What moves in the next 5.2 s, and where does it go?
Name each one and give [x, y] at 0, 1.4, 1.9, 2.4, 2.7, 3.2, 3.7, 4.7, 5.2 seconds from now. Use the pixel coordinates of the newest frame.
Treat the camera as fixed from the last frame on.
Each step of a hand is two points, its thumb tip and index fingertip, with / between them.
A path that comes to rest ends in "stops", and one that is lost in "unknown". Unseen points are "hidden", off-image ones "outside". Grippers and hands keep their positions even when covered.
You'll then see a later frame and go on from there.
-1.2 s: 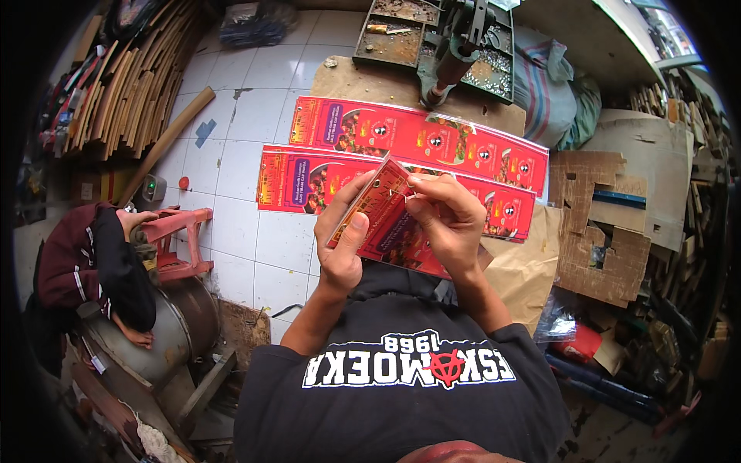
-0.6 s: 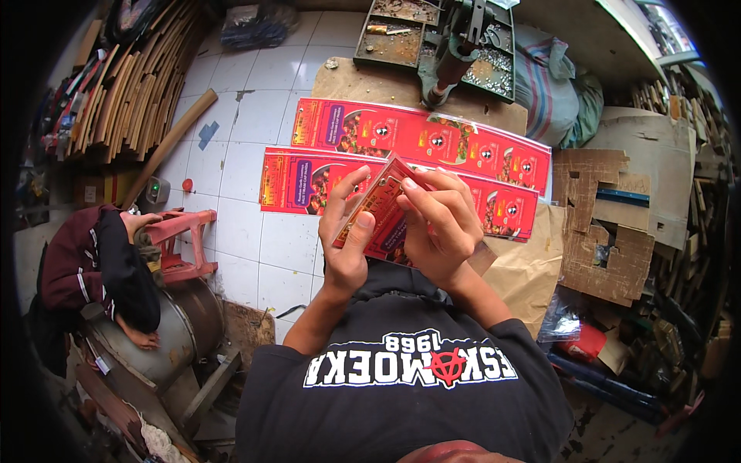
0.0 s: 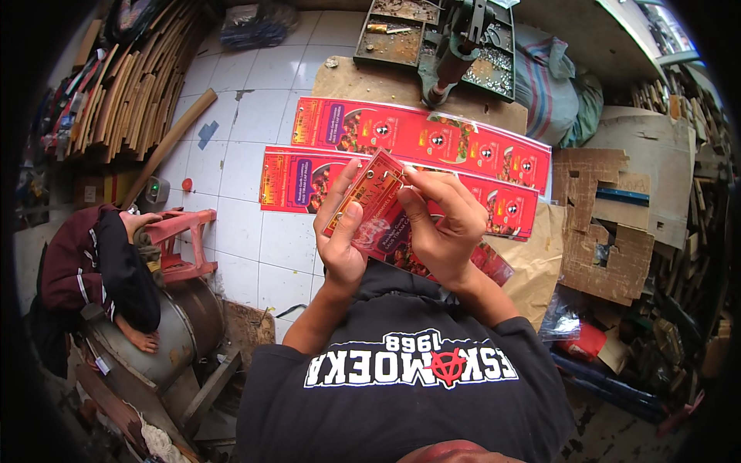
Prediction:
long red printed display board: [398, 229] [408, 266] [390, 262] [390, 260] [390, 264] [390, 268] [385, 264] [388, 263] [388, 257]
small metal wire hook: hidden [424, 244] [399, 249] [402, 252] [402, 253] [401, 259] [395, 269] stops
left hand: [355, 204]/[356, 162] [336, 193]/[386, 159] [348, 202]/[415, 152] [347, 201]/[415, 152] [346, 203]/[416, 154] [355, 208]/[416, 158] stops
right hand: [401, 194]/[407, 173] [435, 261]/[435, 234] [407, 262]/[412, 248] [402, 269]/[411, 253] [402, 270]/[410, 257] [406, 273]/[411, 263] [404, 281]/[399, 282] [408, 296]/[396, 297] [397, 279]/[391, 290]

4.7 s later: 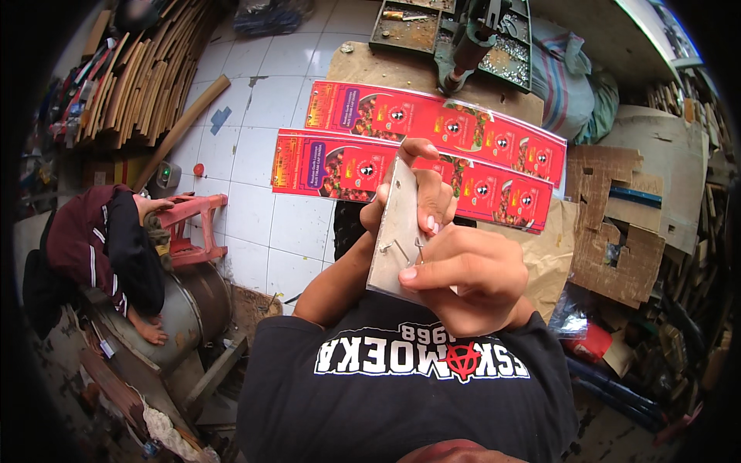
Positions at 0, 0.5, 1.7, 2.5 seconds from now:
long red printed display board: [401, 243] [401, 237] [419, 199] [484, 149]
left hand: [364, 190]/[434, 144] [366, 186]/[431, 144] [327, 140]/[355, 130] [300, 111]/[278, 98]
right hand: [420, 278]/[408, 278] [409, 261]/[403, 270] [534, 205]/[546, 214] [520, 147]/[515, 131]

